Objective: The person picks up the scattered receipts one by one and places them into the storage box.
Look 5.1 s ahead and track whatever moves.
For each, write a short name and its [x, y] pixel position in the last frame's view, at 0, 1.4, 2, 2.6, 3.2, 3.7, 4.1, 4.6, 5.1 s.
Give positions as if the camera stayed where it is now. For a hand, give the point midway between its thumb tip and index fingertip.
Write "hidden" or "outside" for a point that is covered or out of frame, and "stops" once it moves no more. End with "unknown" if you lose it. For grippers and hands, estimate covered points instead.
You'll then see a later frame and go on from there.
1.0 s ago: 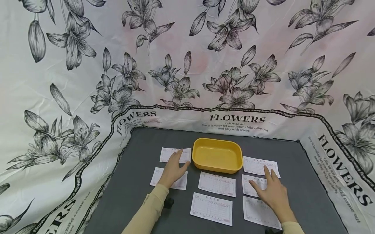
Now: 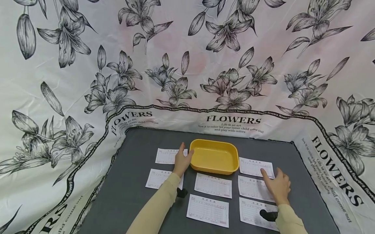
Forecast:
white paper receipt: [256, 168] [255, 168] [255, 168] [255, 167] [259, 159] [265, 152] [258, 152] [242, 151] [231, 151]
right hand: [272, 168] [270, 166] [271, 168] [273, 167] [279, 162] [286, 156] [278, 156] [261, 154] [250, 152]

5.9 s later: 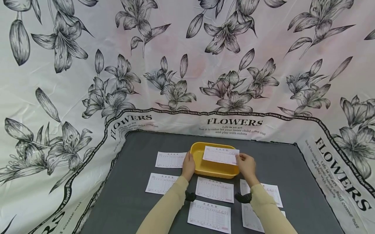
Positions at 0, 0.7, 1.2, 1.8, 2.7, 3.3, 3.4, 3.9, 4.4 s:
white paper receipt: [221, 155] [219, 159] [216, 162] stops
right hand: [240, 154] [236, 155] [233, 157] [233, 155] [253, 160] [271, 173] [273, 175] [277, 185] [276, 189]

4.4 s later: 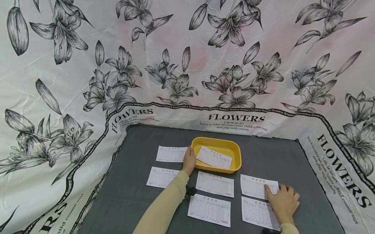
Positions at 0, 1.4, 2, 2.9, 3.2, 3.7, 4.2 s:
white paper receipt: [259, 187] [260, 187] [263, 182] [267, 168] [258, 165] [244, 162] [234, 159]
right hand: [276, 185] [280, 185] [287, 183] [289, 172] [279, 169] [265, 165] [255, 159]

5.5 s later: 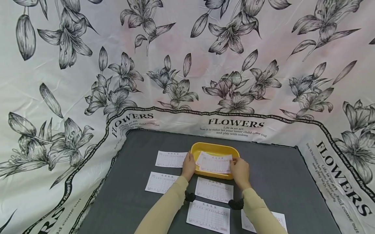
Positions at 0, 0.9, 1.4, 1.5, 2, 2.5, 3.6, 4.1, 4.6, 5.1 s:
white paper receipt: [252, 222] [252, 222] [252, 222] [252, 222] [252, 222] [252, 222] [252, 222] [252, 222] [252, 222] [269, 216]
right hand: [234, 159] [237, 158] [243, 160] [244, 160] [253, 166] [265, 178] [282, 203] [281, 210] [282, 216] [283, 217]

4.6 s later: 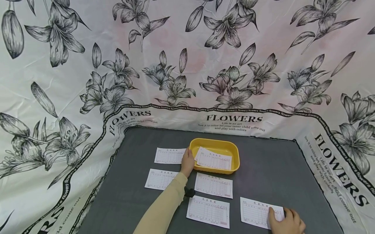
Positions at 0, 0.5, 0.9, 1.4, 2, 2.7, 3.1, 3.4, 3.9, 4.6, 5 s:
white paper receipt: [261, 213] [263, 213] [262, 211] [261, 212] [267, 200] [255, 188] [245, 179] [238, 171] [231, 161] [222, 158] [218, 158]
right hand: [281, 210] [282, 210] [286, 212] [288, 212] [291, 203] [281, 188] [270, 178] [264, 171] [256, 160] [245, 155] [240, 154]

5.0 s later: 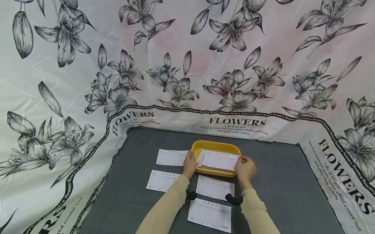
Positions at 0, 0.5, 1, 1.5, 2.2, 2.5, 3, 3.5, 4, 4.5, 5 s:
right hand: [243, 157] [239, 156] [238, 156] [237, 156] [241, 154] [243, 157] [246, 165] [246, 173] [243, 180] [238, 185] [236, 187]

